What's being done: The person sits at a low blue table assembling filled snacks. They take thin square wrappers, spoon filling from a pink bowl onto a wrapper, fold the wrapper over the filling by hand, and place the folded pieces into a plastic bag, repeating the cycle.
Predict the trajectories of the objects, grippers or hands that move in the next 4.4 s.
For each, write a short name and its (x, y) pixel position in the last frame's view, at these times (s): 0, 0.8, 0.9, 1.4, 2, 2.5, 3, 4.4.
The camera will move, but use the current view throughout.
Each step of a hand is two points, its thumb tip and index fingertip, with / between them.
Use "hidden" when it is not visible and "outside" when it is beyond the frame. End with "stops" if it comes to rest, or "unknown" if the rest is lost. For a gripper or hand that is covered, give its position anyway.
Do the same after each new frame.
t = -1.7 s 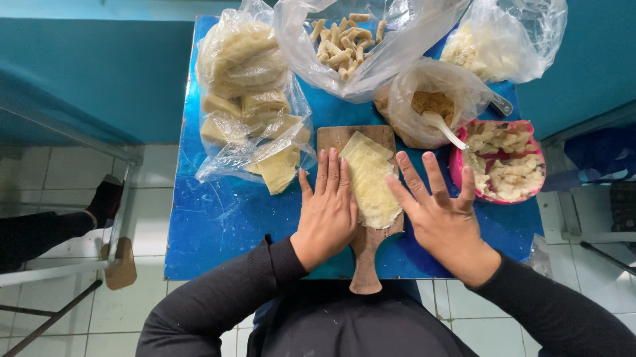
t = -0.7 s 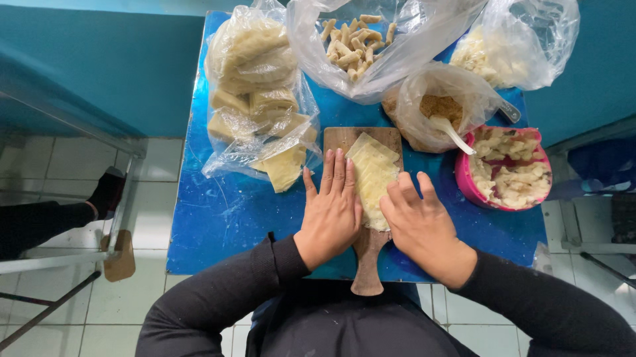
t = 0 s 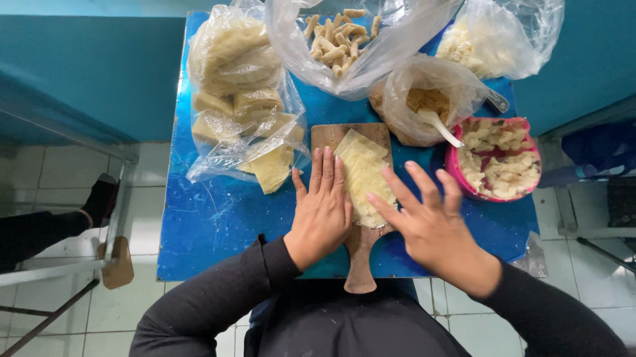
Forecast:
white plastic spoon: (439, 127) (439, 127) (439, 127) (438, 99) (451, 89) (449, 97) (433, 144) (453, 105)
left hand: (347, 199)/(336, 159) (345, 200)/(336, 159) (344, 198)/(340, 159) (345, 207)/(339, 197) (345, 209)/(335, 202) (346, 208)/(336, 202) (351, 206)/(343, 203) (360, 198)/(366, 176)
right hand: (406, 218)/(376, 197) (420, 206)/(406, 201) (442, 178)/(438, 161) (438, 109)/(441, 101) (464, 76)/(461, 76) (476, 74)/(468, 83) (470, 127)/(457, 132) (395, 201)/(402, 198)

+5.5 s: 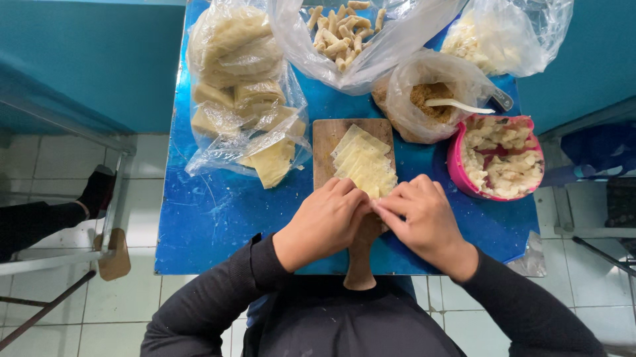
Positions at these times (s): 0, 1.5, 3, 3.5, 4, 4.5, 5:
thin pale yellow snack wrapper: (372, 201) (365, 195) (370, 137) (360, 9) stops
left hand: (361, 219)/(363, 205) (353, 200)/(357, 195) (345, 196)/(338, 187) (346, 194)/(340, 190) (346, 199)/(338, 189) (352, 195)/(348, 185) (349, 189)/(349, 178)
right hand: (379, 210)/(379, 204) (377, 206)/(372, 194) (381, 144)/(377, 127) (432, 109)/(454, 82) (463, 124)/(465, 108) (467, 86)/(459, 92) (474, 92)/(464, 97)

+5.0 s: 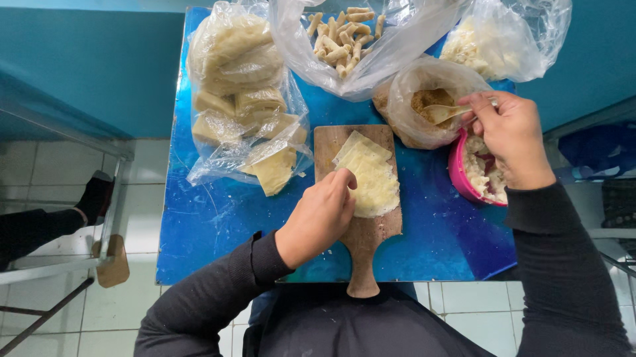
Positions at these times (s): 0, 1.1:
white plastic spoon: (450, 112) (380, 208)
right hand: (475, 97)/(464, 102) (400, 240)/(389, 225)

